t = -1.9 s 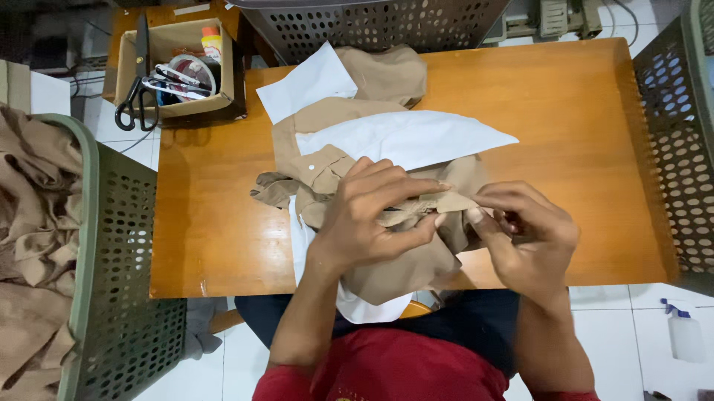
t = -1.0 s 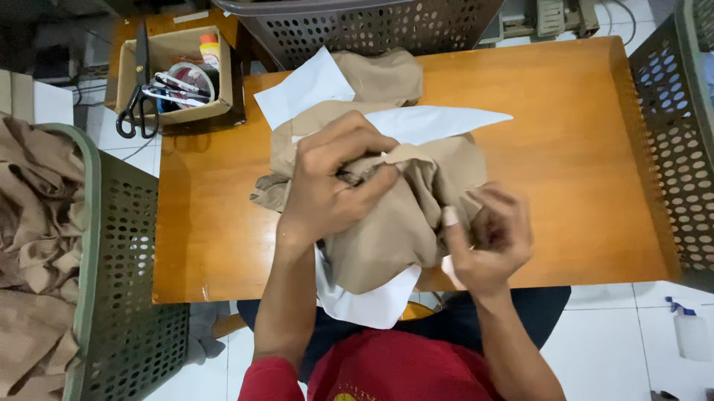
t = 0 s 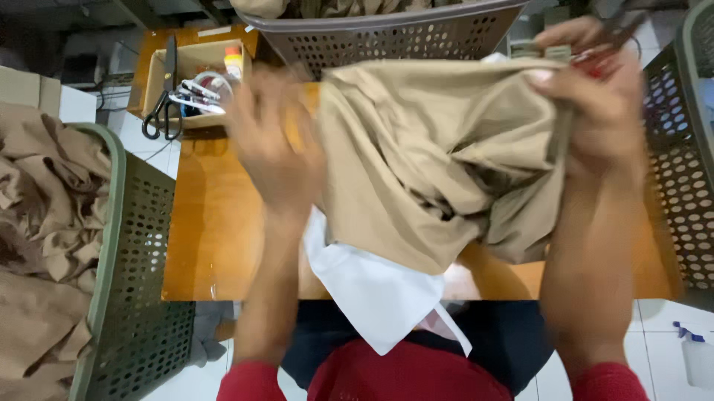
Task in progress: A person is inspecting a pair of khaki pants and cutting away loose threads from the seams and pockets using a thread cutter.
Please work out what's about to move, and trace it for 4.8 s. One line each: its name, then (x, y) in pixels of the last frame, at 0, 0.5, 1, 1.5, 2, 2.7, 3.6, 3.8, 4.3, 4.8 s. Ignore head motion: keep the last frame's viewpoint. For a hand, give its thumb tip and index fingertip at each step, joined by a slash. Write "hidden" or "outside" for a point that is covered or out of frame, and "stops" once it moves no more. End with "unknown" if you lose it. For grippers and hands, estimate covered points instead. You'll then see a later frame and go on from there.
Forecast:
khaki pants with white pockets: (430, 173) (430, 177) (395, 168) (393, 175) (394, 178) (395, 178) (397, 186) (394, 182) (400, 182) (399, 185)
red thread cutter: (602, 53) (615, 84) (559, 102) (554, 113) (551, 123) (556, 123) (558, 101) (542, 127) (458, 206) (475, 195)
left hand: (287, 107)/(273, 73) (361, 196)/(376, 182) (303, 154)/(317, 147) (465, 200)/(464, 189) (467, 198)/(468, 189) (457, 223)/(452, 223) (351, 198)/(377, 184) (352, 188)/(382, 178) (360, 188)/(388, 168) (401, 197)/(406, 196)
right hand: (532, 82)/(542, 45) (558, 96)/(568, 83) (511, 109)/(517, 100) (502, 117)/(506, 108) (499, 124)/(505, 118) (504, 124)/(508, 117) (500, 108)/(510, 98) (502, 109)/(516, 101) (421, 188)/(418, 178) (431, 183)/(427, 187)

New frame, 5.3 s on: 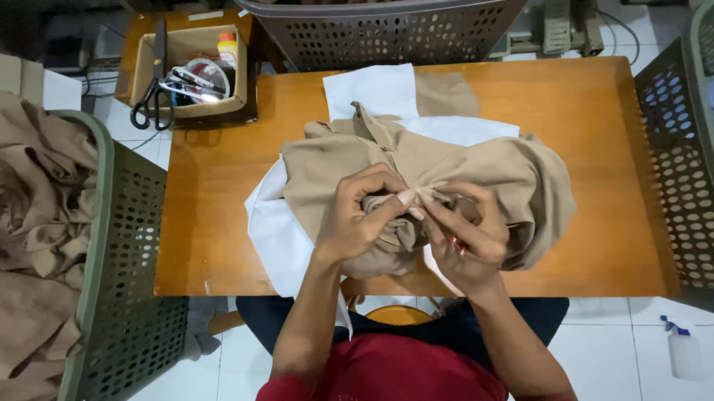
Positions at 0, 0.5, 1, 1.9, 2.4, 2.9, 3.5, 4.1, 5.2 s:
khaki pants with white pockets: (407, 180) (405, 178) (407, 179) (406, 178) (407, 177) (409, 179) (402, 178) (443, 116) (377, 162)
red thread cutter: (459, 242) (466, 231) (456, 235) (447, 230) (459, 222) (453, 232) (538, 267) hidden (593, 203)
left hand: (411, 194)/(412, 201) (416, 199)/(420, 207) (415, 194)/(417, 200) (417, 198)/(423, 204) (416, 197)/(420, 203) (415, 200)/(422, 211) (363, 161)/(366, 162) (286, 49)/(277, 49) (323, 139)/(319, 133)
right hand: (420, 203)/(421, 201) (433, 200)/(433, 202) (453, 229)/(455, 205) (445, 213)/(445, 203) (463, 220)/(462, 199) (419, 209)/(426, 199) (499, 232)/(567, 223) (703, 12)/(666, 31) (572, 190)/(574, 180)

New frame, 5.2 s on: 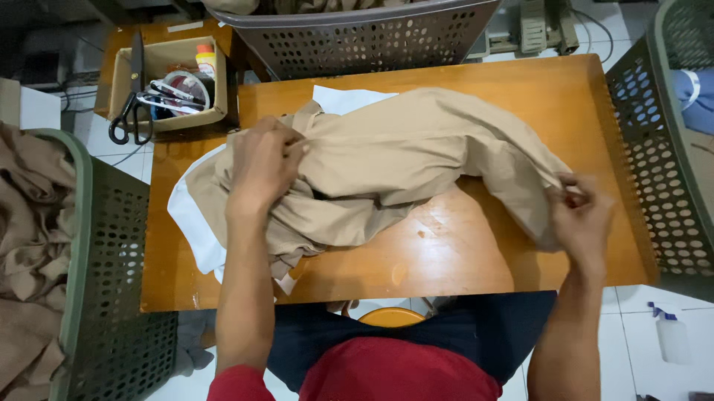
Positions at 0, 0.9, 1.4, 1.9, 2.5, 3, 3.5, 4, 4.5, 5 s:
khaki pants with white pockets: (363, 167) (359, 175) (339, 187) (332, 183) (344, 191) (335, 192) (330, 188) (329, 192) (328, 193) (322, 191)
red thread cutter: (573, 198) (541, 199) (514, 200) (465, 244) (601, 197) (543, 172) (497, 256) (544, 230) (537, 233) (500, 246)
left hand: (306, 147)/(303, 141) (272, 142)/(261, 116) (389, 164)/(380, 154) (364, 161)/(348, 162) (359, 189)/(345, 183) (423, 230)/(424, 221) (374, 191)/(386, 197) (374, 195)/(380, 198) (380, 215)/(374, 188) (384, 204)/(379, 180)
right hand: (553, 187)/(555, 177) (529, 174)/(532, 183) (472, 180)/(468, 166) (427, 229)/(461, 177) (545, 176)/(554, 159) (487, 166)/(495, 151) (465, 222)/(471, 221) (500, 204)/(486, 210) (486, 198)/(481, 194) (444, 239)/(449, 218)

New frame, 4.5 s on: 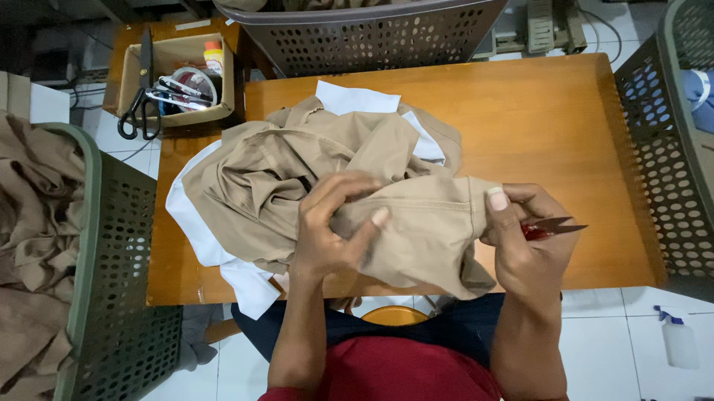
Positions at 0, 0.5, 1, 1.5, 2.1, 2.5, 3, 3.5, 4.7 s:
red thread cutter: (544, 229) (507, 241) (582, 224) (539, 214) (521, 189) (547, 189) (542, 206) (511, 213) (480, 252)
left hand: (387, 208)/(381, 182) (390, 199)/(385, 174) (369, 245)/(374, 236) (317, 199)/(328, 222) (458, 321)/(459, 324) (485, 332)/(471, 316) (453, 206)/(451, 192) (336, 107)/(353, 112) (316, 152)/(333, 166)
right hand: (493, 194)/(488, 190) (450, 234)/(455, 213) (545, 180)/(540, 185) (497, 191)/(498, 176) (479, 172)/(480, 165) (489, 170)/(500, 172) (484, 177)/(498, 183) (473, 212)/(475, 222) (451, 223)/(446, 229)

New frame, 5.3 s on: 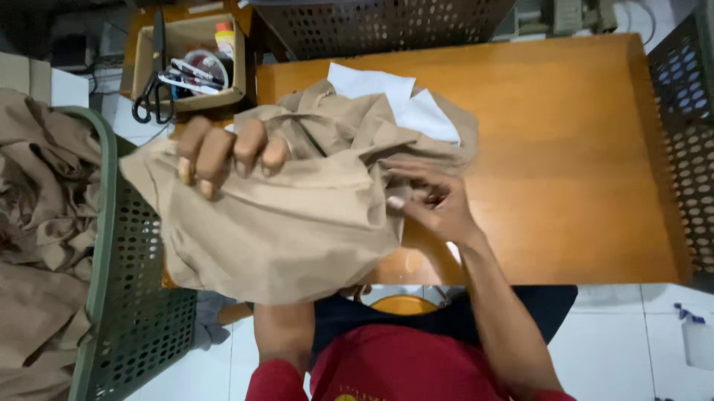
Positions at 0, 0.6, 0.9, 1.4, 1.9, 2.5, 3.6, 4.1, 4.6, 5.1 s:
khaki pants with white pockets: (312, 178) (316, 178) (346, 173) (344, 169) (347, 175) (350, 178) (336, 169) (334, 170) (330, 168) (322, 179)
red thread cutter: (431, 198) (455, 189) (553, 174) (556, 188) (543, 201) (541, 207) (478, 256) (498, 286) (549, 255) (441, 179)
left hand: (174, 146)/(180, 174) (255, 176)/(263, 175) (340, 196)/(348, 131) (351, 184)/(348, 163) (333, 176)/(327, 164) (279, 171)/(288, 146) (413, 200)/(423, 192) (405, 189)/(417, 182) (367, 215)/(372, 210) (341, 269)/(330, 273)
right hand: (389, 199)/(388, 172) (419, 193)/(418, 190) (511, 148)/(518, 161) (524, 166)/(526, 184) (492, 204)/(499, 196) (493, 182)/(498, 186) (439, 217)/(450, 205) (454, 236)/(456, 234) (500, 237)/(508, 242) (416, 186)/(407, 172)

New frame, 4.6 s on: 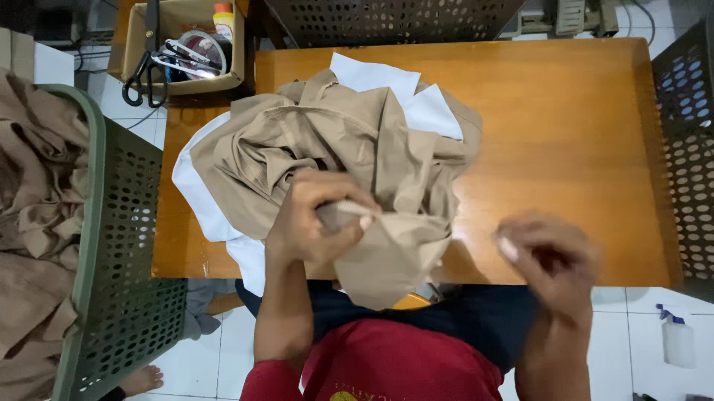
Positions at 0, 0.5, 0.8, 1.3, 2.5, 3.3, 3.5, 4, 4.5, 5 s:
khaki pants with white pockets: (335, 167) (324, 178) (329, 179) (369, 183) (344, 181) (344, 182) (344, 182) (339, 182) stops
red thread cutter: (552, 263) (443, 181) (498, 175) (662, 206) (512, 196) (516, 202) (517, 203) (499, 205) (503, 201) (493, 179)
left hand: (371, 217)/(376, 212) (346, 274)/(334, 278) (289, 250)/(281, 254) (291, 186)/(287, 183) (423, 205)/(435, 201) (378, 214)/(389, 199) (377, 213)/(385, 196) (434, 218)/(430, 191) (391, 181)/(405, 178) (363, 171)/(382, 174)
right hand: (503, 243)/(511, 249) (417, 187)/(409, 173) (461, 175)/(459, 156) (580, 178)/(597, 176) (472, 190)/(465, 182) (473, 198)/(472, 192) (476, 188)/(471, 184) (446, 189)/(448, 173) (470, 169)/(480, 163) (454, 152)/(453, 151)

